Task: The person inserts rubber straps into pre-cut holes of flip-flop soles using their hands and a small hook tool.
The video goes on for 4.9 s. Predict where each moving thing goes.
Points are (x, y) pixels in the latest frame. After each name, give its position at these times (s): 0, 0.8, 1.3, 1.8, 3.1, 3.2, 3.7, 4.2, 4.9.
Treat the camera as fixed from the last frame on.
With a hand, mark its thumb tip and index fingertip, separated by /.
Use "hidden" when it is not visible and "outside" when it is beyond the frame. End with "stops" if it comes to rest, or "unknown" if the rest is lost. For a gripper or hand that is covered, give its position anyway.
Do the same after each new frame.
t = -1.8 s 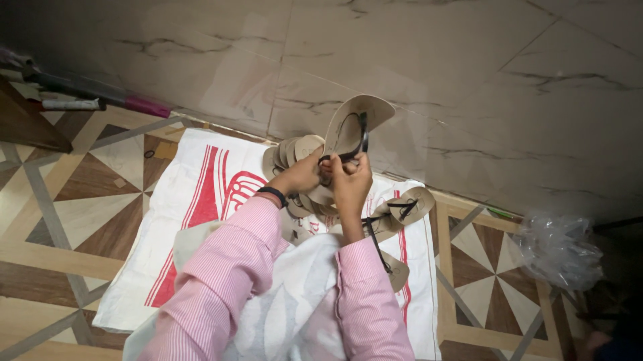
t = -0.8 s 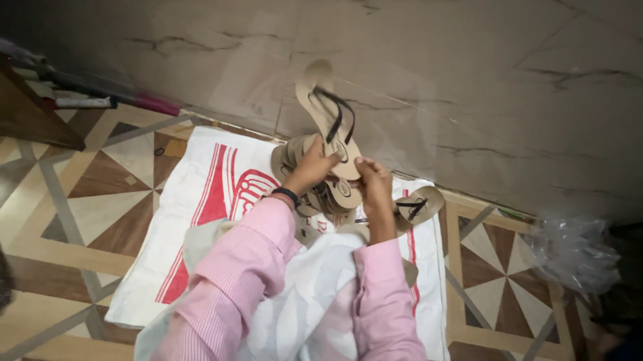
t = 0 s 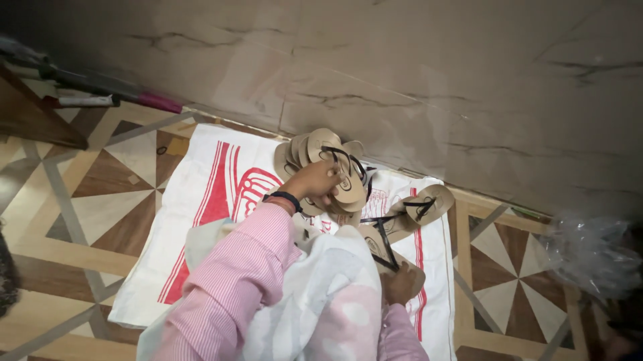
beige flip-flop with black strap: (337, 168) (313, 147) stops
beige flip-flop with black strap: (387, 261) (404, 177) (343, 165) (331, 138) (339, 138) (339, 138) (342, 140) (338, 141) (359, 150)
left hand: (343, 176)/(342, 176) (354, 194)/(347, 142) (333, 152)/(334, 139) (340, 156)/(340, 150) (332, 171)/(328, 165) (332, 170)/(328, 165) (328, 167)/(323, 160) (335, 176)/(332, 165) (355, 186)/(355, 181)
right hand: (381, 272)/(401, 261) (398, 182)/(404, 165) (352, 161)/(349, 128) (351, 170)/(358, 168) (363, 164)/(368, 167) (363, 165)/(368, 168) (356, 166)/(364, 168) (352, 169)/(360, 170) (371, 163)/(372, 166)

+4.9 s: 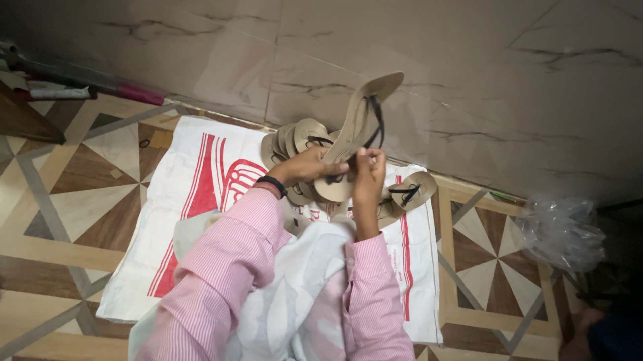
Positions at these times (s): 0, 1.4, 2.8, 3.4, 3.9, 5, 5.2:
beige flip-flop with black strap: (352, 135) (349, 137) (332, 146) stops
beige flip-flop with black strap: (410, 193) (410, 193) (409, 200) (413, 200) (415, 182) (339, 164) (336, 165)
left hand: (347, 173)/(347, 168) (337, 155)/(337, 128) (334, 179)/(334, 173) (333, 182)/(327, 187) (333, 174)/(329, 180) (336, 155)/(340, 149) (330, 150)/(329, 147)
right hand: (362, 149)/(363, 153) (350, 159)/(358, 159) (410, 210)/(416, 207) (399, 213)/(403, 205) (414, 192)/(423, 181) (389, 181)/(373, 163) (345, 195)/(350, 170)

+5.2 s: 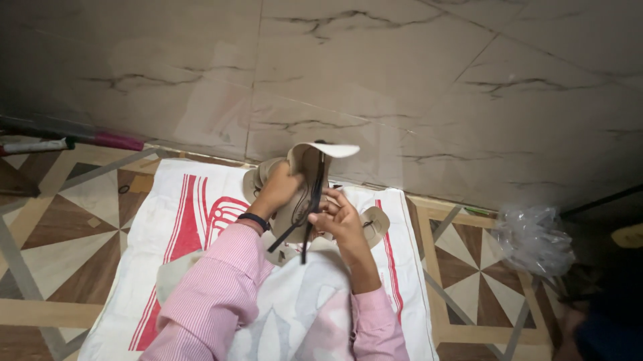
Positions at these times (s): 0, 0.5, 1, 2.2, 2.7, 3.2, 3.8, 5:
beige flip-flop with black strap: (306, 189) (317, 184) (315, 187) (318, 192) (322, 190) (321, 193) (317, 188) (327, 198)
left hand: (300, 176)/(300, 173) (319, 194)/(321, 188) (313, 180)/(314, 176) (313, 206)/(312, 210) (315, 207)/(314, 202) (310, 208)/(314, 201) (307, 205)/(305, 198) (317, 229)/(324, 223)
right hand: (314, 215)/(318, 191) (330, 200)/(336, 192) (341, 202)/(332, 203) (340, 203)/(347, 204) (332, 204)/(340, 206) (329, 204)/(338, 206) (326, 202)/(333, 203) (346, 201)/(341, 202)

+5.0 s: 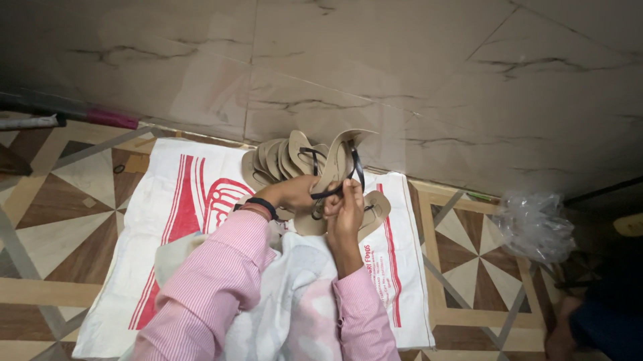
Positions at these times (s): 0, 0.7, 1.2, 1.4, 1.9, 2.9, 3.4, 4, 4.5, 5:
beige flip-flop with black strap: (330, 178) (328, 175) (333, 172) (331, 172) (333, 173) (315, 156) (319, 142) (303, 151) stops
beige flip-flop with black strap: (372, 215) (372, 215) (372, 215) (372, 215) (372, 215) (372, 215) (359, 189) (415, 139) (371, 192) (333, 178)
left hand: (319, 209)/(326, 203) (311, 203)/(325, 191) (312, 201)/(323, 191) (310, 195)/(321, 178) (316, 189)/(327, 178) (310, 176)/(309, 156) (319, 173)/(316, 159) (324, 172)/(308, 157) (314, 158)/(316, 144) (306, 134)/(335, 144)
right hand: (350, 182)/(344, 183) (336, 183)/(342, 185) (335, 183)/(343, 189) (329, 185)/(337, 186) (323, 187)/(328, 190) (351, 215)/(348, 216) (345, 232)/(346, 237) (398, 212)/(404, 193) (364, 199)/(364, 183) (345, 188)/(353, 167)

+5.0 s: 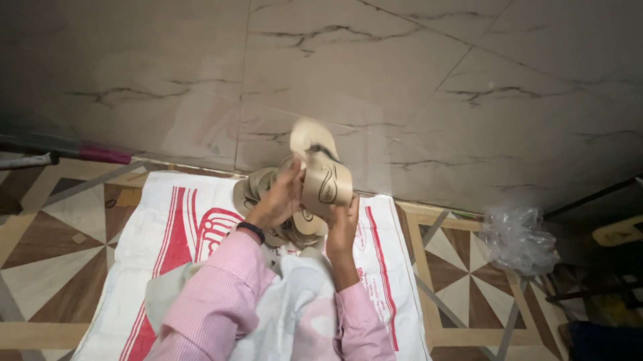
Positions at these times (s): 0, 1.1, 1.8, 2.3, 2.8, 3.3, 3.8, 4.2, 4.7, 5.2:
beige flip-flop with black strap: (321, 170) (318, 169) (342, 187) (323, 188) (321, 184) (316, 187) (316, 186) (315, 191) (317, 190) (302, 173)
left hand: (297, 158)/(323, 166) (313, 193)/(321, 186) (319, 198)/(324, 186) (315, 205)/(317, 200) (311, 199)/(311, 181) (304, 217)/(307, 210) (305, 219)/(307, 214) (299, 220)/(302, 214) (305, 222)/(309, 216) (310, 196)/(311, 194)
right hand: (335, 206)/(341, 186) (398, 214)/(374, 190) (333, 218)/(333, 200) (331, 216)/(338, 213) (332, 221)/(324, 224) (334, 212)/(331, 206) (332, 213)/(333, 206) (330, 217)/(333, 210) (319, 212)/(324, 208) (298, 218)/(304, 213)

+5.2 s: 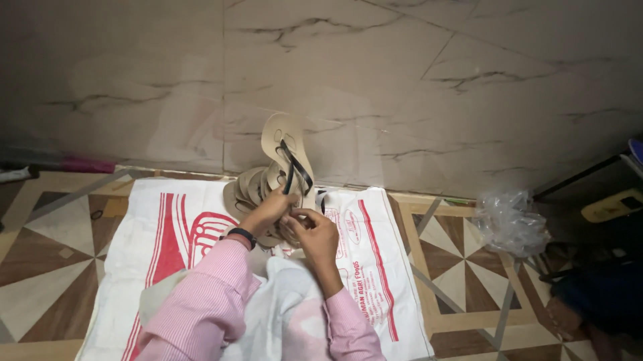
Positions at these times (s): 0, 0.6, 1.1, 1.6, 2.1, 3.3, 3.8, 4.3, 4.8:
beige flip-flop with black strap: (288, 170) (300, 173) (312, 175) (317, 175) (317, 177) (313, 160) (298, 200) stops
flip-flop with pale underside and black strap end: hidden hidden hidden hidden hidden hidden (235, 252) (234, 256) (241, 192)
left hand: (298, 194)/(299, 192) (289, 186)/(298, 184) (296, 216)/(311, 194) (300, 206)/(311, 182) (290, 204)/(305, 176) (293, 198)/(298, 170) (193, 258)/(186, 253) (226, 258)/(205, 263) (257, 201)/(245, 186)
right hand: (287, 217)/(292, 211) (305, 195)/(310, 195) (312, 194)/(318, 193) (309, 196)/(314, 194) (308, 194)/(314, 194) (308, 198)/(316, 198) (321, 219)/(323, 208) (325, 221)/(327, 217) (317, 206)/(318, 197)

